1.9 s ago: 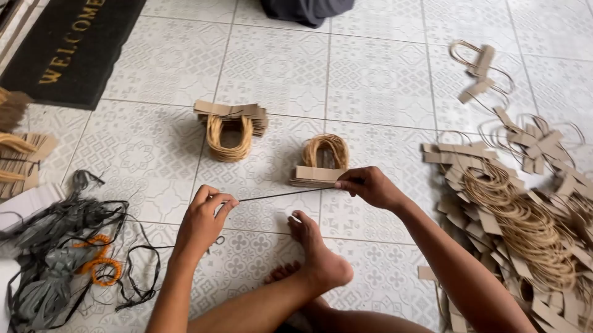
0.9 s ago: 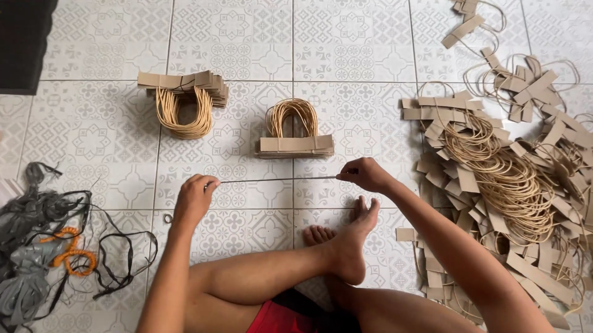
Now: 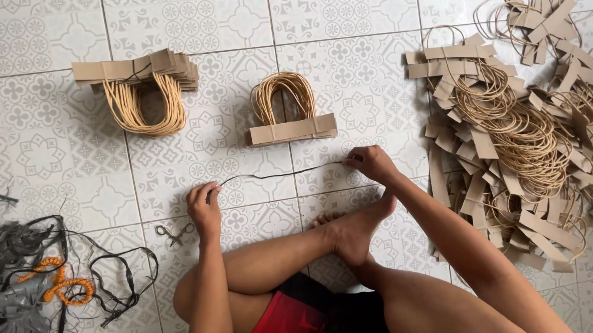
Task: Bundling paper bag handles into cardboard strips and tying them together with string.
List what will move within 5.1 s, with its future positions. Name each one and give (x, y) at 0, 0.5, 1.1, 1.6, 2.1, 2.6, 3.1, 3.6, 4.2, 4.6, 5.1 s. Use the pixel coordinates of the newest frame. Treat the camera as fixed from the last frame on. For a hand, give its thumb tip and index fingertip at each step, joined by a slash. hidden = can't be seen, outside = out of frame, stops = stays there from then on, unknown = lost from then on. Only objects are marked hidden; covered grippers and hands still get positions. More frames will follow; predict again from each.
black string: (283, 174) (284, 172) (298, 172) (271, 160) stops
stack of paper bag handles: (288, 115) (288, 115) (288, 115) (288, 115) (280, 127) (282, 130) (284, 130) (294, 154) (312, 166) stops
left hand: (221, 186)/(217, 183) (220, 185)/(213, 182) (288, 168)/(279, 166) (292, 149)/(284, 165) (294, 148)/(285, 159) (295, 151)/(297, 152) (291, 155)/(292, 156) (289, 173)/(274, 167) (306, 179)/(289, 173) (306, 180)/(289, 174) (304, 184)/(285, 178)
right hand: (347, 164)/(349, 161) (350, 167)/(354, 161) (359, 167)/(352, 165) (302, 106)/(298, 69) (281, 112)/(277, 103) (285, 114)/(284, 108) (289, 115)/(291, 110) (312, 158)/(315, 140) (329, 176)/(335, 157) (329, 177)/(335, 158) (323, 175)/(319, 169)

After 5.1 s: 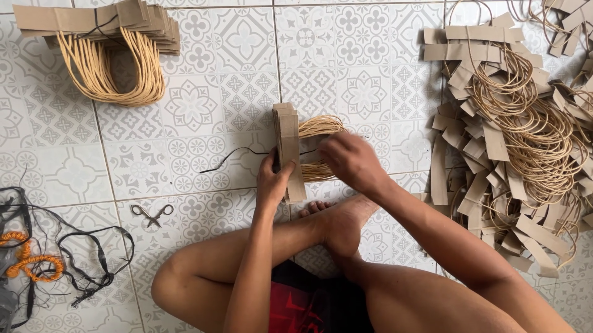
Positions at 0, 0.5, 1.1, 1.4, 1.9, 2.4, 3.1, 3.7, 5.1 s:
black string: (264, 153) (261, 151) (264, 151) (261, 151) (263, 154) (264, 157) (283, 154) (277, 152) (281, 146)
left hand: (297, 160)/(277, 147) (294, 161)/(274, 150) (291, 160)/(273, 148) (292, 159)/(273, 144) (235, 165)/(221, 155) (253, 158)/(246, 149) (282, 158)/(279, 145) (279, 158)/(280, 155) (272, 179)/(263, 160)
right hand: (320, 153)/(317, 147) (312, 153)/(314, 157) (303, 160)/(297, 160) (287, 159)/(280, 158) (278, 164)/(272, 161) (280, 152)/(287, 141) (278, 164)/(273, 157) (278, 157)/(276, 140) (316, 192)/(314, 171)

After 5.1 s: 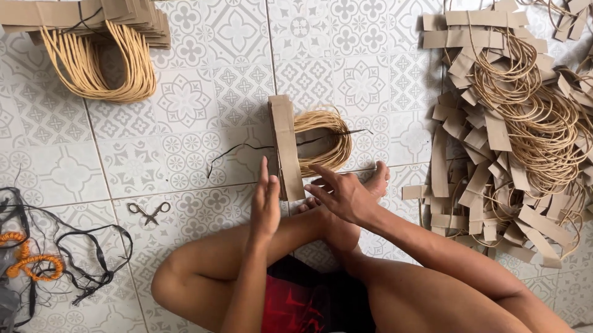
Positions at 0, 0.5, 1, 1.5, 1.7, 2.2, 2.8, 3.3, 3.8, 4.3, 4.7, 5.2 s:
stack of paper bag handles: (302, 145) (304, 142) (335, 147) stops
small bunch of paper bag handles: hidden hidden hidden hidden hidden hidden (525, 119) (523, 127) outside outside (552, 222) (523, 225)
left hand: (272, 178)/(264, 159) (291, 179)/(278, 159) (342, 177)/(343, 160) (479, 196)/(491, 188) (492, 187)/(488, 171) (525, 152)/(543, 130) (523, 142)/(548, 108) (528, 147)/(550, 116) outside outside (585, 263)/outside (549, 287)/(579, 247)
right hand: (317, 190)/(315, 168) (300, 202)/(300, 165) (362, 185)/(363, 161) (507, 225)/(508, 216) (528, 230)/(529, 223) (540, 200)/(542, 193) (519, 218)/(514, 208) (504, 214)/(502, 204) (510, 214)/(507, 204) (556, 231)/(501, 186) (547, 234)/(532, 187) (489, 207)/(539, 182)

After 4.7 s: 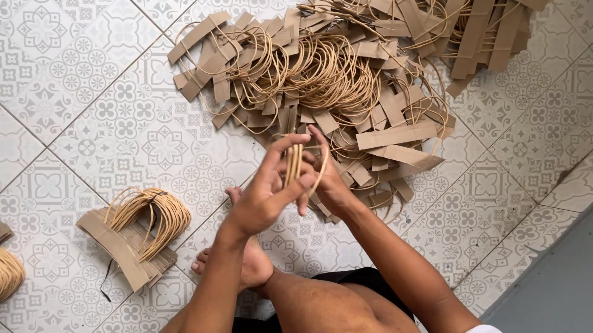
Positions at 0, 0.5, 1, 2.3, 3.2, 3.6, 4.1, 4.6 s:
small bunch of paper bag handles: (296, 157) (301, 169) (296, 167) (250, 167) (264, 161) (265, 162) (242, 171) (270, 174)
single paper bag handle: hidden hidden hidden (326, 204) (324, 195) (322, 191) (348, 190) (339, 220)
left hand: (309, 178)/(309, 136) (326, 208)/(324, 159) (285, 184)/(285, 153) (249, 169)/(232, 151) (259, 168)/(255, 154) (265, 170)/(260, 156) (248, 159)/(235, 144) (250, 151)/(264, 140)
right hand: (301, 168)/(312, 125) (286, 171)/(319, 116) (294, 164)/(328, 109) (301, 159)/(311, 126) (286, 167)/(317, 116) (283, 163)/(308, 116) (308, 168)/(322, 143) (302, 191)/(295, 191)

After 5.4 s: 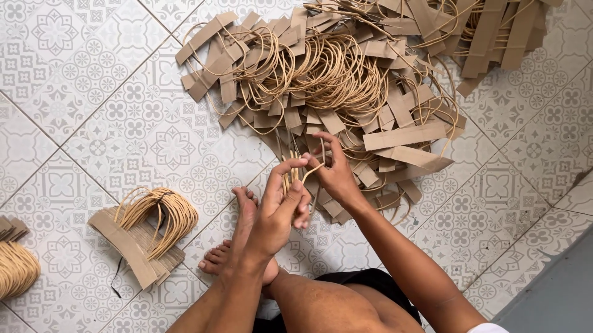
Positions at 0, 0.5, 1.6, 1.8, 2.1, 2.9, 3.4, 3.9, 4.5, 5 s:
small bunch of paper bag handles: (296, 168) (317, 186) (312, 204) (311, 221) (291, 249) (236, 190) (285, 157) (290, 139) (297, 146) (305, 144)
paper handle with cardboard strip: (404, 135) (404, 135) (404, 135) (404, 135) (404, 135) (404, 135) (404, 135) (404, 135) (404, 135) (397, 121)
left hand: (298, 182)/(306, 162) (337, 219)/(351, 201) (279, 208)/(276, 240) (274, 231)/(264, 263) (239, 258)/(252, 272) (184, 198)/(198, 222) (251, 160)/(254, 178) (250, 142)/(255, 158) (252, 139)/(257, 155) (243, 137)/(261, 147)
right hand: (306, 156)/(316, 134) (298, 184)/(325, 129) (306, 207)/(322, 169) (307, 209)/(324, 183) (291, 242)/(321, 181) (223, 196)/(241, 112) (285, 160)/(291, 108) (281, 141)/(288, 91) (325, 74)/(324, 60) (397, 109)/(402, 99)

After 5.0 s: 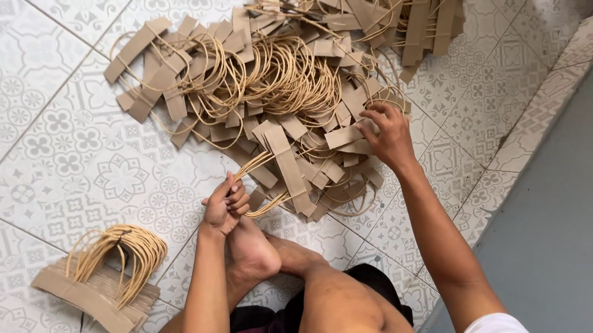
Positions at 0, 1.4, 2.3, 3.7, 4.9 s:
small bunch of paper bag handles: (276, 176) (275, 173) (270, 173) (279, 207) (153, 230)
paper handle with cardboard strip: (357, 132) (372, 153) (363, 128) hidden hidden
single paper bag handle: hidden hidden hidden (235, 93) (160, 119)
left hand: (209, 184)/(229, 190) (229, 177)/(236, 192) (219, 180)/(241, 188) (208, 225)/(250, 205) (154, 227)/(176, 222)
right hand: (359, 125)/(361, 115) (363, 138)/(363, 125) (280, 197)/(282, 193) (234, 129)/(225, 124) (232, 158)/(247, 143)

